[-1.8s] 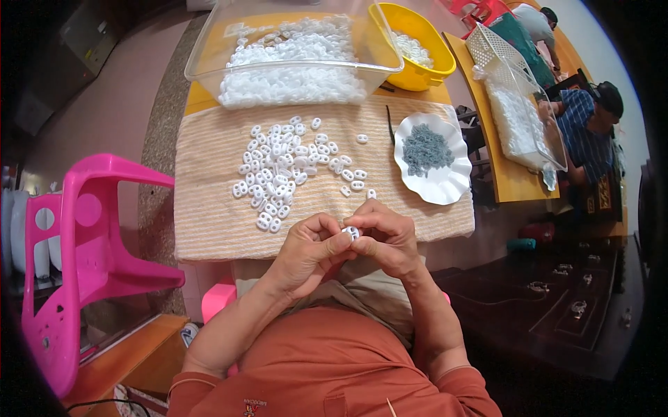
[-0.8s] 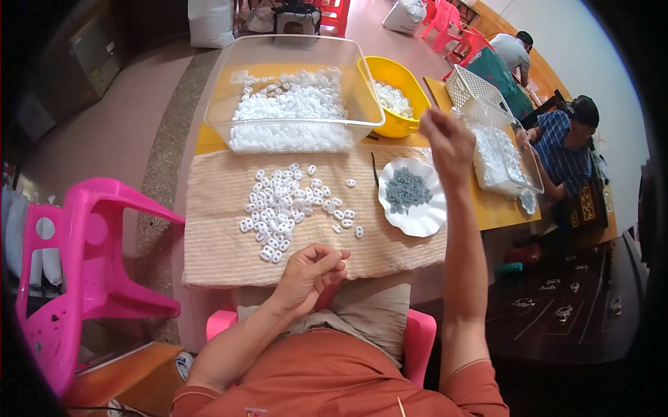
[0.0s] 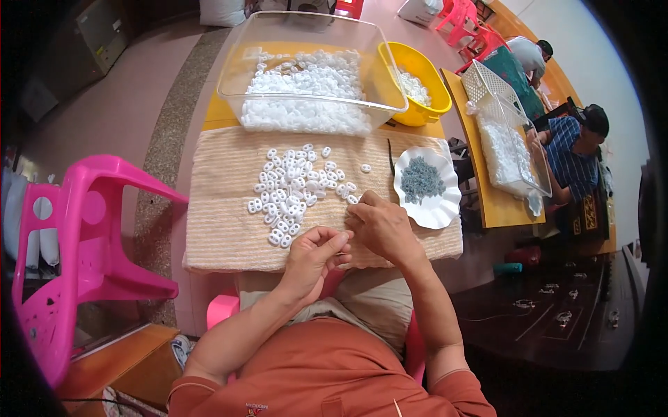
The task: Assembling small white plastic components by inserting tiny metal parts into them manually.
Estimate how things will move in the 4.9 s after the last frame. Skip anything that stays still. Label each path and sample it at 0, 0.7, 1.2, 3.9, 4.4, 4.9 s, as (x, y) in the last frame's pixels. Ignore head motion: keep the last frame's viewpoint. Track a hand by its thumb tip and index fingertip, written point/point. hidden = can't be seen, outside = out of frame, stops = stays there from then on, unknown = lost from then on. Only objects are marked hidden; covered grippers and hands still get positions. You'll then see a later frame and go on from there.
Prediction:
small white plastic insert: (348, 224) (346, 233) (342, 237) hidden hidden (348, 243)
right hand: (354, 221)/(355, 214) (351, 241)/(350, 229) (349, 249)/(348, 237) (425, 202)/(423, 195) (423, 202)/(422, 198) (421, 210)/(421, 206)

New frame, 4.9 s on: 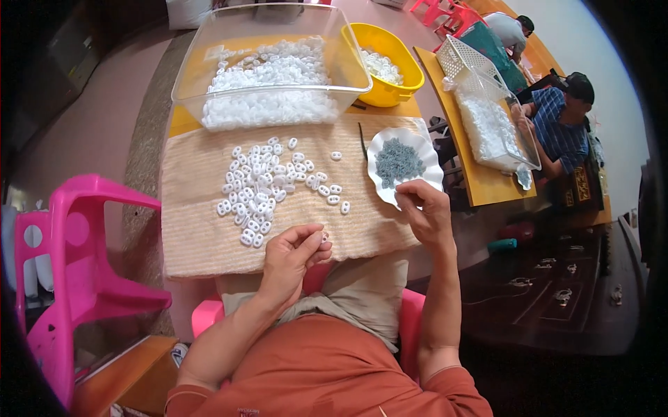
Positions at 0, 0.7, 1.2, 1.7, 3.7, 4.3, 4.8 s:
tiny grey metal spring: (397, 191) (332, 235) stops
left hand: (317, 235)/(321, 228) (321, 239)/(324, 231) stops
right hand: (400, 195)/(399, 190) (337, 237)/(335, 236) (337, 236)/(334, 236) (339, 236)/(334, 238) (337, 241)/(333, 245) (340, 234)/(332, 237) (338, 241)/(330, 236)

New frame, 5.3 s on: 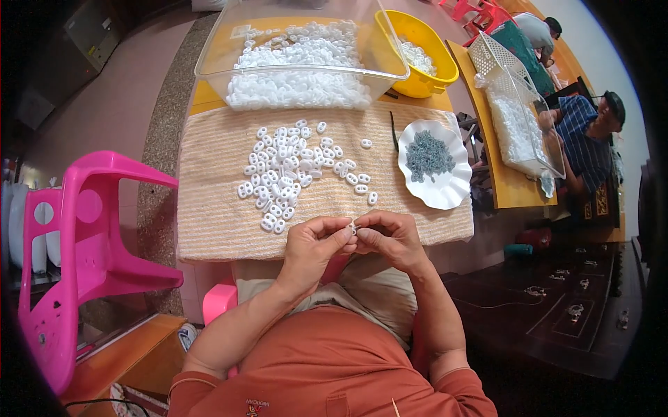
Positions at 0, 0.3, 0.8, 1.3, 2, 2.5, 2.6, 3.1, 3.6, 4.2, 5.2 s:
white oval two-hole shell: (360, 189) (360, 189) hidden hidden (359, 208) (350, 222) (351, 223) (358, 215) (360, 215) (358, 218) (355, 224)
left hand: (348, 229)/(352, 222) (347, 229)/(350, 220) (345, 228)/(348, 220) (344, 226)/(346, 219) (339, 223)/(342, 216) (338, 223)/(340, 214) (337, 223)/(340, 214) (336, 223)/(339, 214) (337, 222)/(339, 214) (339, 225)/(342, 216) (344, 229)/(346, 220)
right hand: (362, 232)/(355, 226) (376, 216)/(374, 208) (367, 198)/(367, 189) (363, 207)/(363, 197) (366, 212)/(363, 198) (357, 229)/(348, 214) (356, 229)/(348, 212) (361, 222)/(355, 208) (361, 219)/(355, 207) (361, 226)/(354, 207) (359, 233)/(352, 216)

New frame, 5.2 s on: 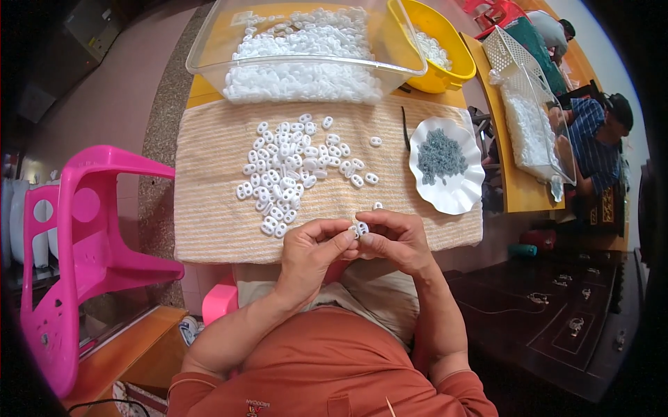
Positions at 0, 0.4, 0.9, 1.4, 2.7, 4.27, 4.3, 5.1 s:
white oval two-hole shell: (361, 228) (362, 230) (362, 234) (363, 233) (364, 239) (383, 217) (390, 212) hidden
right hand: (365, 237)/(357, 219) (366, 238)/(358, 219) (366, 243)/(357, 223) (365, 242)/(357, 223) (363, 250)/(362, 231) (380, 225)/(379, 212) (384, 219)/(384, 207) (410, 142)/(411, 134)

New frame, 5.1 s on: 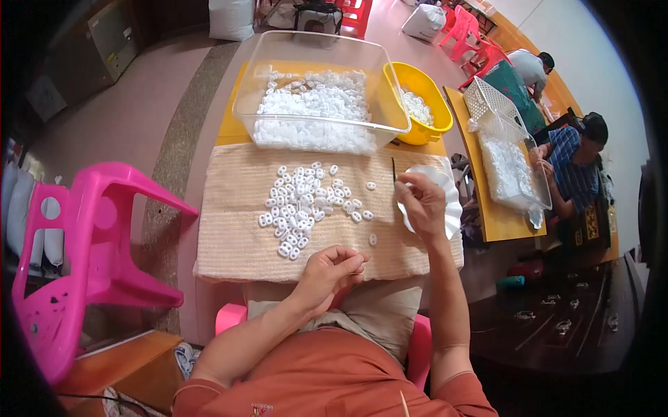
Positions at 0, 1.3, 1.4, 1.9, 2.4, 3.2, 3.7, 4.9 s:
left hand: (357, 259)/(357, 257) (356, 256)/(358, 254) (357, 256)/(358, 255) (356, 256)/(358, 255) (356, 256)/(357, 255) (346, 246)/(350, 242) (344, 246)/(344, 244) (352, 257)/(353, 250)
right hand: (398, 185)/(399, 180) (353, 210)/(354, 202) (355, 207)/(353, 198) (344, 192)/(343, 189) (341, 184)/(349, 186) (356, 244)/(354, 242) (356, 254)/(352, 250) (439, 211)/(442, 203)

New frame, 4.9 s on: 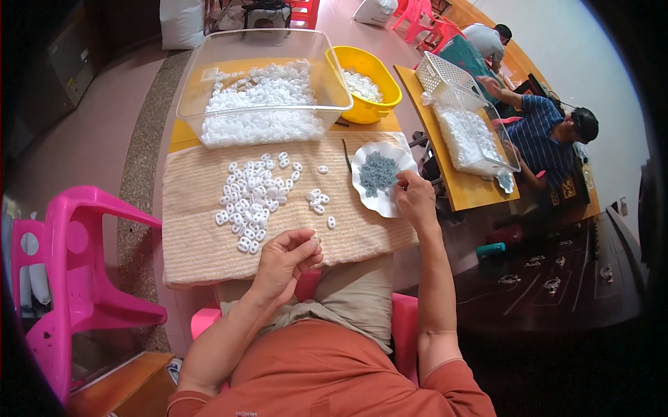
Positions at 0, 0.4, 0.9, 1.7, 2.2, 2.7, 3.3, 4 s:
tiny grey metal spring: hidden hidden hidden hidden hidden hidden (389, 185) (328, 239)
right hand: (399, 186)/(401, 177) (397, 185)/(398, 178) (393, 184)/(395, 178) (390, 193)/(389, 190) (385, 195)/(387, 192) (387, 193)/(386, 190) (394, 188)/(394, 186) (334, 234)/(346, 229)

